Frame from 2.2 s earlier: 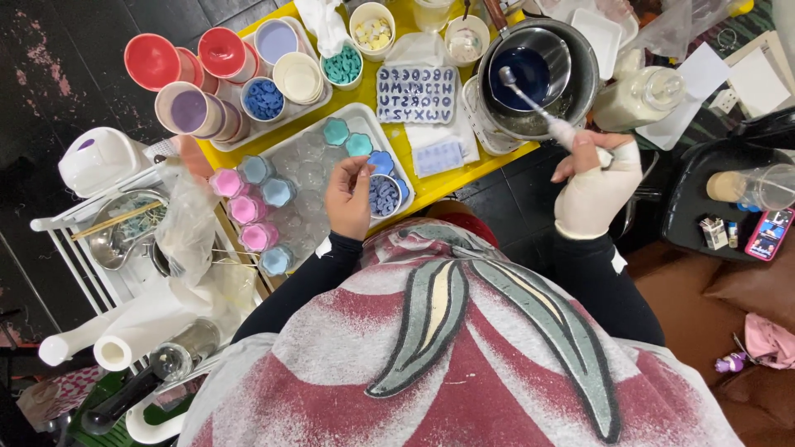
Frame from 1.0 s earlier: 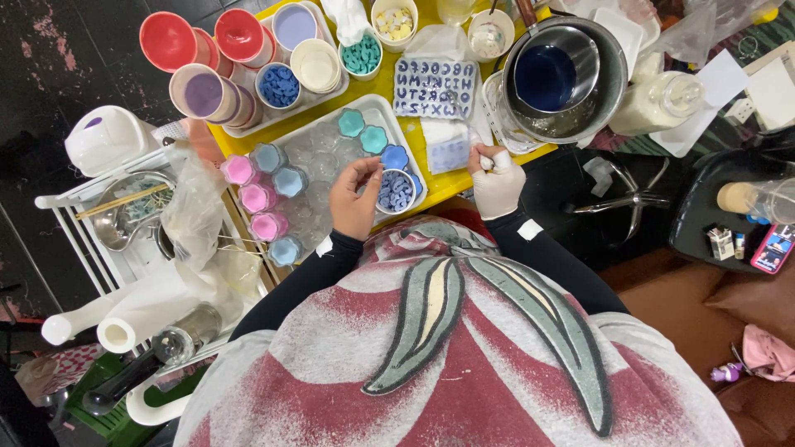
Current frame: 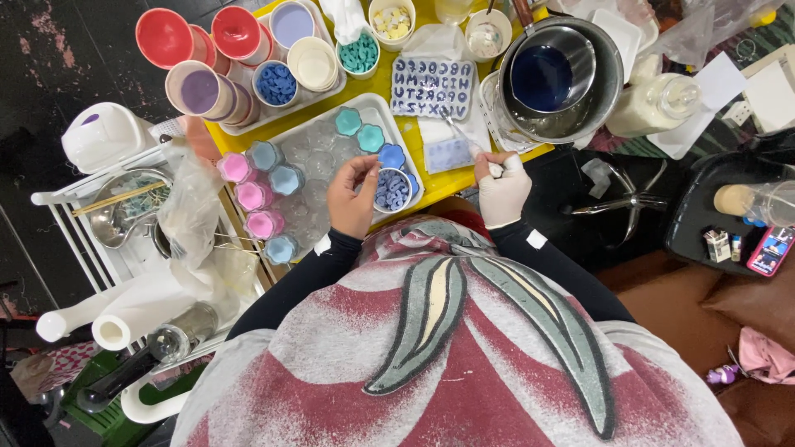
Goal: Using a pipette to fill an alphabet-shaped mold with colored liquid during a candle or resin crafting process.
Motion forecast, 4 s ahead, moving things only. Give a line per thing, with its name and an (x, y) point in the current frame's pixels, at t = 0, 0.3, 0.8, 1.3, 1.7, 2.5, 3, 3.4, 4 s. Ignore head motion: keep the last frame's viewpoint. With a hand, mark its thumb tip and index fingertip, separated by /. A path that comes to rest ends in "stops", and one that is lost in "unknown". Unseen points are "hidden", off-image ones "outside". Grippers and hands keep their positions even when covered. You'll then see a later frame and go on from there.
white-handled metal spoon tool: (472, 143) (472, 140) (551, 117) (567, 101) (571, 109) (478, 137) stops
right hand: (480, 156)/(484, 160) (480, 149)/(483, 153) (571, 145)/(582, 147) (589, 108)/(593, 116) (603, 125)/(606, 131) (483, 148)/(489, 151) stops

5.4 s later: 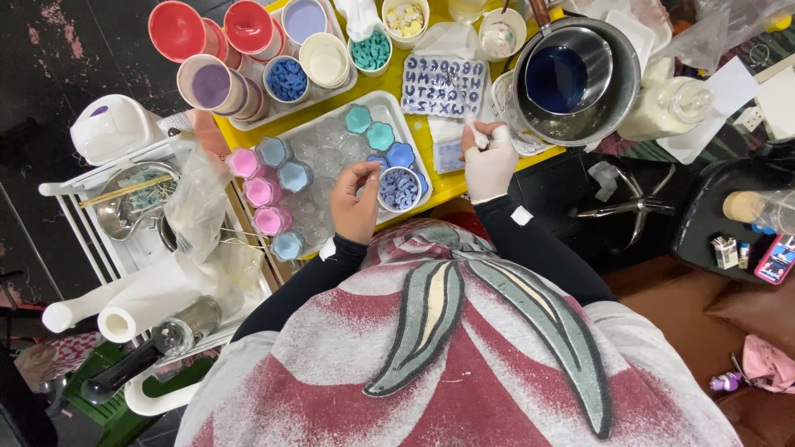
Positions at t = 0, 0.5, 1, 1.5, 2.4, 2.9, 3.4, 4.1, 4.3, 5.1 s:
white-handled metal spoon tool: (470, 122) (481, 135) (588, 118) (581, 122) (505, 137) (486, 131) (484, 124) stops
right hand: (466, 130)/(474, 130) (482, 151)/(489, 150) (597, 137)/(604, 144) (599, 138)/(607, 141) (511, 156)/(522, 159) (482, 143)/(489, 145) (478, 131)/(486, 132) (475, 141)/(483, 145) (472, 143)/(482, 142) (472, 140)/(482, 138)

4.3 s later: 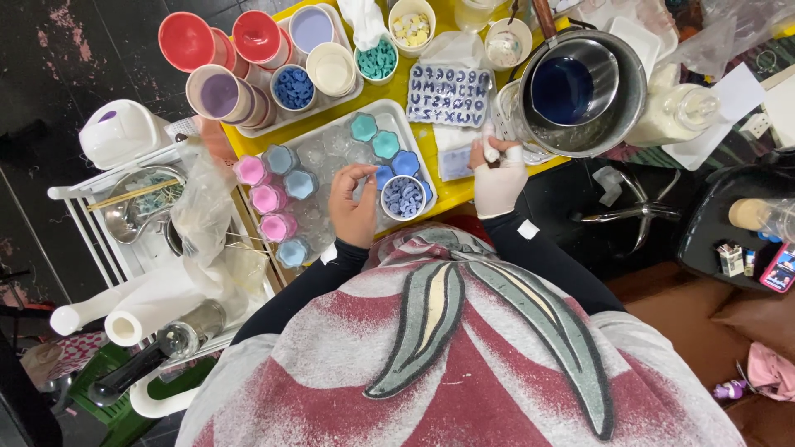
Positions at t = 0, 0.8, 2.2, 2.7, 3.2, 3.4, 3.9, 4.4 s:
white-handled metal spoon tool: (486, 128) (485, 127) (471, 129) (455, 120) (474, 140) (472, 156) (547, 148) (510, 117)
left hand: (372, 179)/(373, 172) (371, 181)/(372, 174) (373, 180)/(375, 173) (371, 183)/(372, 176) (370, 183)/(371, 175) (371, 181)/(372, 174) (369, 185)/(367, 180) (413, 203)/(407, 176)
right hand: (476, 144)/(486, 143) (476, 141)/(486, 139) (472, 143)/(479, 143) (455, 131)/(462, 133) (475, 159)/(484, 159) (479, 172)/(487, 175) (584, 156)/(596, 149) (548, 116)/(550, 95)

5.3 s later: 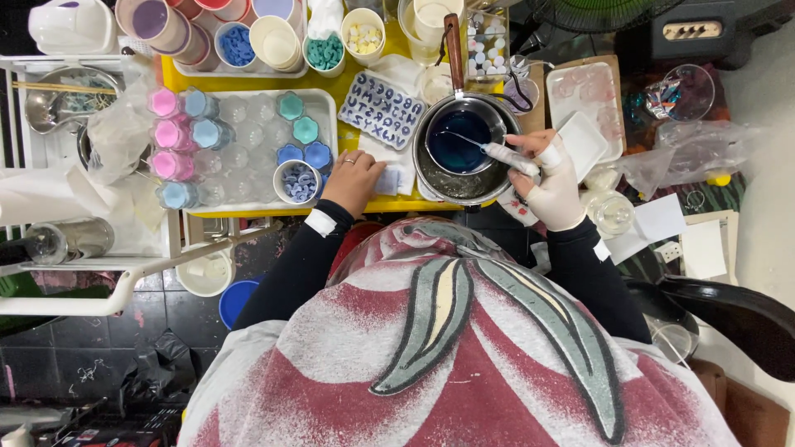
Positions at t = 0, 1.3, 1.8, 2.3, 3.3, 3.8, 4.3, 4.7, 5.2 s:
small lavender rectangular silicone mold: (383, 181) (432, 186) (460, 174) (448, 181) (450, 187) (459, 181) (461, 189) (450, 195) (445, 197)
left hand: (370, 181)/(381, 163) (428, 194)/(432, 129) (446, 183)/(450, 137) (427, 179)/(438, 160) (419, 180)/(419, 173) (419, 172)/(427, 161) (422, 176)/(426, 131) (427, 143)/(439, 120) (433, 165)/(440, 168)
right hand: (515, 177)/(509, 144) (535, 153)/(545, 134) (498, 157)/(499, 127) (493, 162)/(487, 139) (485, 173)/(484, 145) (494, 171)/(496, 143) (490, 176)/(496, 160) (464, 192)/(461, 170) (475, 168)/(462, 175)

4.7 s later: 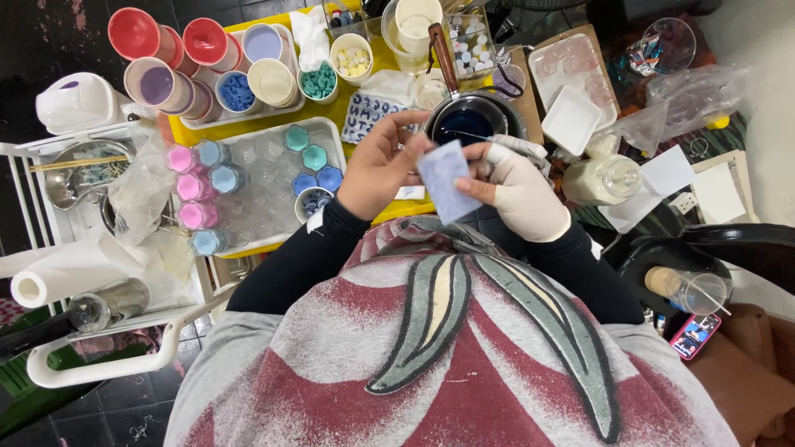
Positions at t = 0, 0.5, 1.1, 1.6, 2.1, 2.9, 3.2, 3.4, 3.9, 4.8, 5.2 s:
small lavender rectangular silicone mold: (448, 181) (443, 185) (440, 185) (439, 162) (442, 165) (448, 159) (444, 162) (438, 159) (438, 157) (433, 151) (433, 146)
left hand: (419, 142)/(426, 119) (428, 162)/(435, 165) (424, 158)/(439, 165) (424, 168)/(428, 153) (426, 170)/(433, 154) (429, 191)/(430, 142) (431, 189)/(444, 153) (431, 184)/(444, 159) (430, 176)/(441, 151) (428, 170)/(438, 143) (429, 165)/(437, 146)
right hand: (462, 182)/(456, 162) (468, 158)/(457, 167) (468, 152)/(455, 160) (451, 170)/(444, 146) (457, 172)/(446, 149) (469, 169)/(453, 144) (464, 179)/(448, 142) (462, 177)/(461, 128) (453, 203)/(456, 151) (450, 190)/(453, 174) (451, 180)/(456, 159)

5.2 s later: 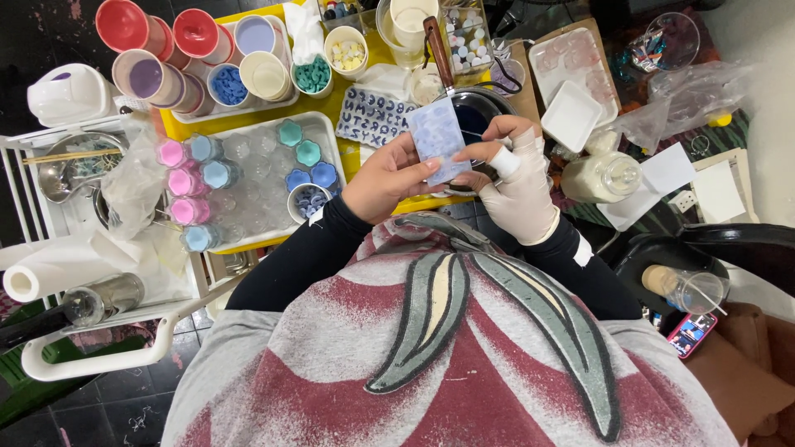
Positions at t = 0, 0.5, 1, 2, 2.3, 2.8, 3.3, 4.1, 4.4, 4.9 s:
small lavender rectangular silicone mold: (439, 143) (439, 145) (441, 147) (444, 149) (442, 149) (438, 152) (367, 177) (371, 169) (373, 170) (365, 176)
left hand: (433, 163)/(442, 143) (439, 167)/(442, 131) (439, 167)/(449, 142) (436, 164)/(452, 144) (436, 163)/(451, 139) (434, 168)/(445, 139) (366, 196)/(356, 190) (385, 181)/(359, 175) (384, 180)/(368, 181) (447, 189)/(465, 182)
right hand: (456, 178)/(462, 157) (466, 171)/(469, 140) (462, 178)/(473, 157) (454, 190)/(445, 174) (453, 191)/(453, 173) (459, 195)/(475, 187) (471, 184)/(481, 181) (464, 200)/(482, 195) (464, 194)/(481, 192) (447, 203)/(463, 199)

